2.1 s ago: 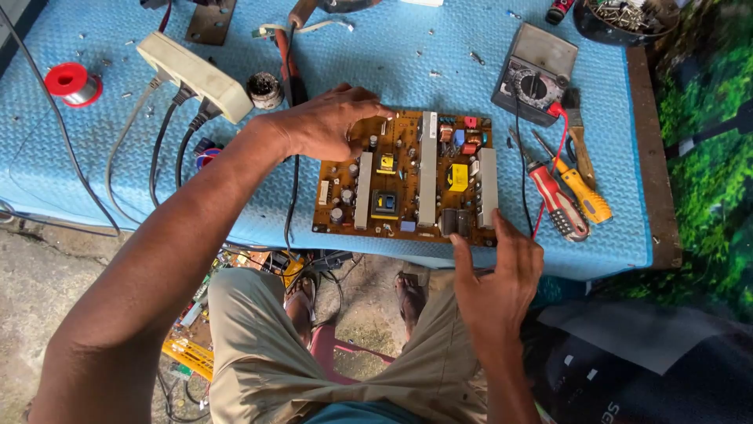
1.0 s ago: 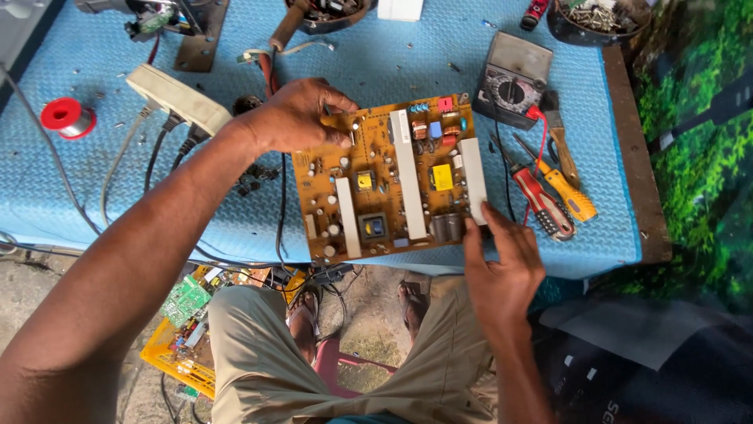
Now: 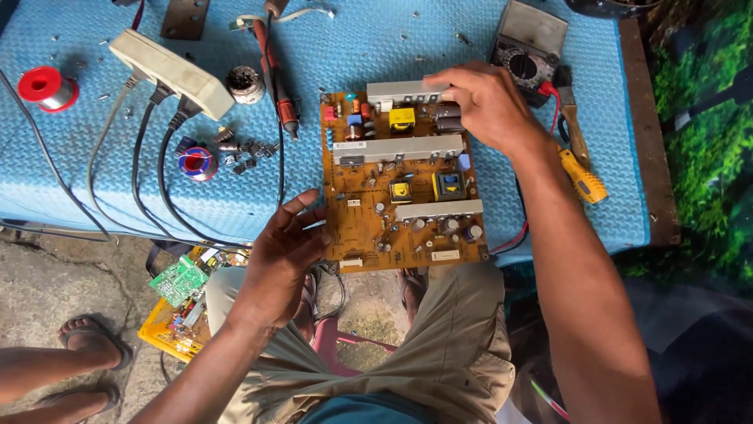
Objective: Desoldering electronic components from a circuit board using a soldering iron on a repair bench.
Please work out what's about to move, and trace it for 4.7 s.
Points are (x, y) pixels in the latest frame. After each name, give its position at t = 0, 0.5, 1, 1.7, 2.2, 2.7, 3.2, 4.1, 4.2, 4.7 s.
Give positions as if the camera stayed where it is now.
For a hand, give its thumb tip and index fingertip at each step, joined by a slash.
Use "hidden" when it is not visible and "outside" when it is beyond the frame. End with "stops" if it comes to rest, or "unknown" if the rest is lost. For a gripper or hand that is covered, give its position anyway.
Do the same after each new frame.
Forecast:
screwdriver with stars-and-stripes handle: (555, 174) (555, 174) (555, 174) (551, 178) (484, 291) (442, 306) (442, 299) (444, 292) stops
left hand: (331, 240)/(317, 198) (332, 243)/(322, 215) (331, 257)/(322, 230) (353, 297)/(330, 268) (404, 262)/(399, 196) (416, 260)/(416, 200) (425, 262)/(417, 200) (428, 258)/(419, 201) stops
right hand: (460, 97)/(425, 84) (436, 86)/(408, 78) (588, 157)/(603, 132) (546, 186)/(563, 176) (490, 315)/(497, 301) (432, 324)/(448, 290) (434, 318)/(448, 288) (437, 315)/(449, 283) (440, 311)/(445, 282) (435, 305)/(449, 276)

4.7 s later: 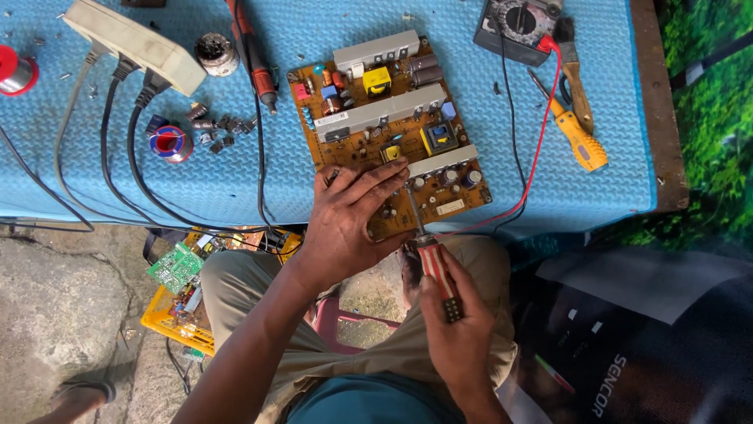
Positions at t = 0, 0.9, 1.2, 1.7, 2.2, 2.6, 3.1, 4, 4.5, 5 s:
screwdriver with stars-and-stripes handle: (433, 265) (436, 262) (438, 259) (439, 269) (440, 277) (445, 281) (449, 284) (445, 282) (439, 280) (450, 281)
left hand: (418, 229)/(407, 175) (418, 224)/(408, 172) (416, 229)/(407, 172) (413, 244)/(421, 200) (425, 260)/(448, 248) (429, 259)/(455, 244) (442, 263)/(458, 248) (437, 257)/(446, 245) (435, 248)/(438, 242) (441, 251)/(450, 242)
right hand: (429, 282)/(443, 252) (436, 271)/(441, 237) (433, 269)/(444, 236) (433, 279)/(447, 258) (439, 293)/(445, 266) (440, 298)/(441, 279) (440, 300)/(445, 278) (444, 302)/(444, 271) (443, 302)/(441, 274) (460, 312)/(455, 270)

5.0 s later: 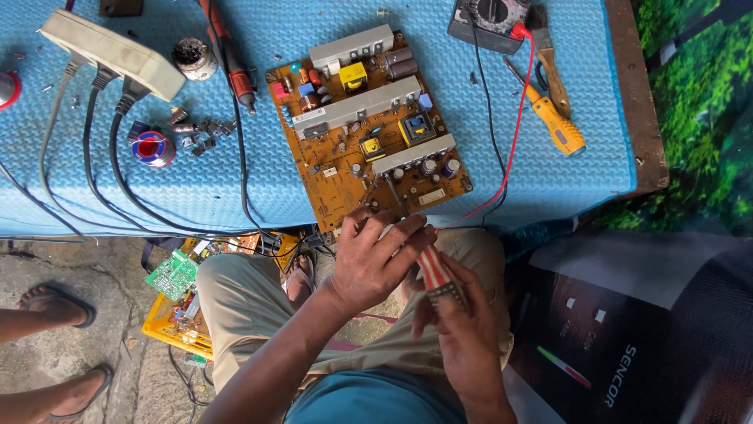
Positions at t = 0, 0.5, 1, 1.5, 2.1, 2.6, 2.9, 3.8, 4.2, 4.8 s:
left hand: (421, 239)/(429, 230) (423, 242)/(433, 234) (422, 240)/(431, 232) (416, 238)/(427, 235) (408, 218)/(414, 212) (405, 213)/(414, 210) (406, 211)/(413, 210) (387, 184)/(387, 175) (390, 182)/(379, 185) (388, 182)/(384, 186)
right hand: (443, 298)/(439, 258) (437, 303)/(457, 258) (421, 307)/(449, 258) (413, 304)/(434, 257) (432, 302)/(437, 255) (418, 300)/(434, 260) (437, 282)/(424, 257) (439, 287)/(446, 270) (438, 298)/(442, 268) (445, 293)/(445, 266)

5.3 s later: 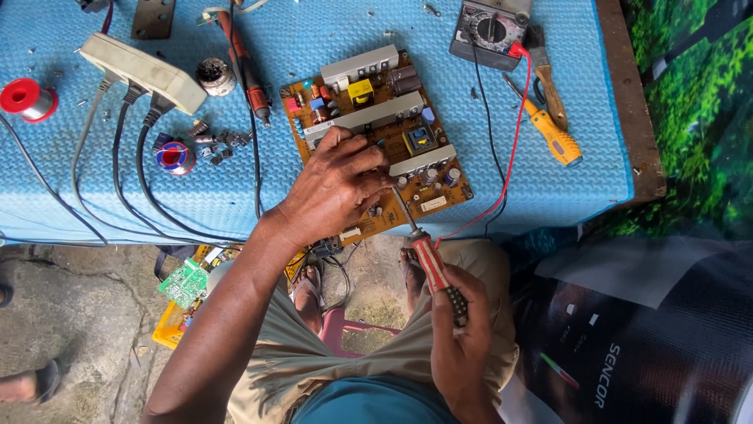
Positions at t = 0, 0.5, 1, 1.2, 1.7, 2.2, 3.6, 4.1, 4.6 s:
screwdriver with stars-and-stripes handle: (431, 263) (430, 263) (431, 263) (435, 264) (455, 273) (461, 265) (447, 254) (445, 254) (438, 259)
left hand: (391, 185)/(396, 183) (398, 186)/(381, 192) (395, 182)/(385, 188) (395, 181)/(381, 188) (338, 178)/(332, 168) (230, 121)/(225, 108) (409, 190)/(408, 157) stops
right hand: (441, 297)/(445, 271) (440, 294)/(447, 267) (434, 295)/(426, 290) (438, 295)/(433, 290) (455, 306)/(459, 303) (458, 297)/(471, 282) (458, 287)/(465, 257) (439, 267)/(443, 232) (432, 268)/(441, 237)

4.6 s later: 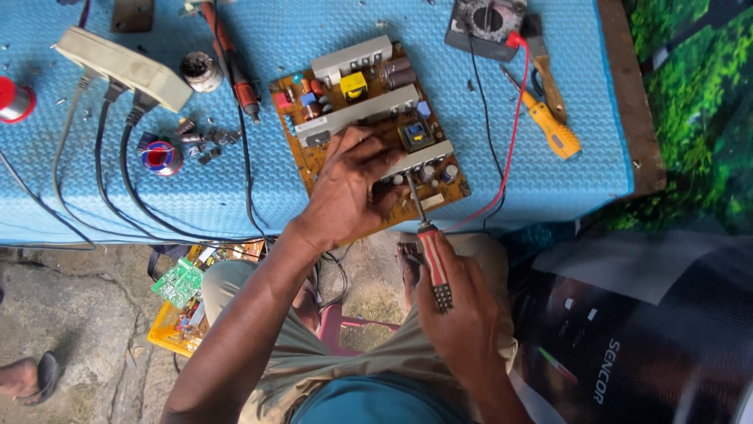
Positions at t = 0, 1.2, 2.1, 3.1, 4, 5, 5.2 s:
screwdriver with stars-and-stripes handle: (435, 258) (447, 272) (455, 268) (451, 270) stops
left hand: (408, 190)/(404, 155) (445, 243)/(448, 248) (448, 250)/(464, 243) (443, 246)/(455, 242) (443, 242)/(456, 236) (443, 238)/(453, 231) (435, 239)/(455, 225)
right hand: (429, 267)/(437, 236) (472, 282)/(440, 274) (436, 295)/(474, 259) (456, 302)/(467, 262) (436, 289)/(466, 260) (455, 299)/(461, 258) (440, 293)/(455, 265)

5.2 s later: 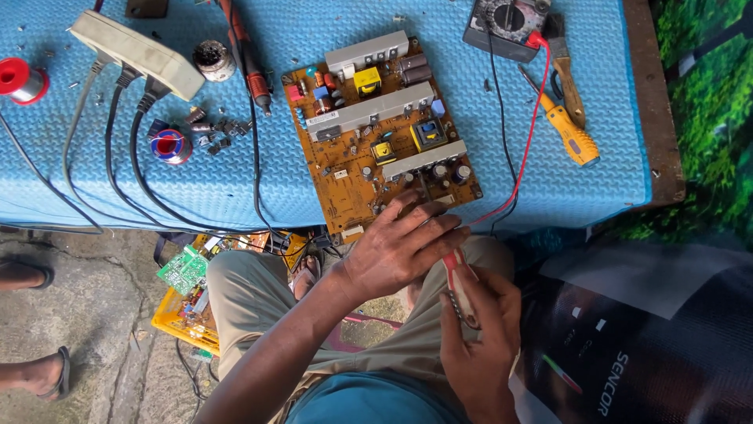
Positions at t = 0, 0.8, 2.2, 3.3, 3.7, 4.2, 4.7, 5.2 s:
left hand: (445, 242)/(465, 228) (449, 233)/(455, 231) (414, 232)/(445, 196) (417, 186)/(415, 176) (412, 186)/(414, 177) (414, 186)/(412, 179) (418, 183)/(415, 171) (415, 184)/(427, 180)
right hand: (446, 297)/(463, 269) (459, 297)/(463, 265) (448, 296)/(465, 266) (458, 300)/(471, 268) (455, 298)/(463, 274) (458, 294)/(485, 264) (448, 295)/(470, 279) (461, 294)/(480, 282)

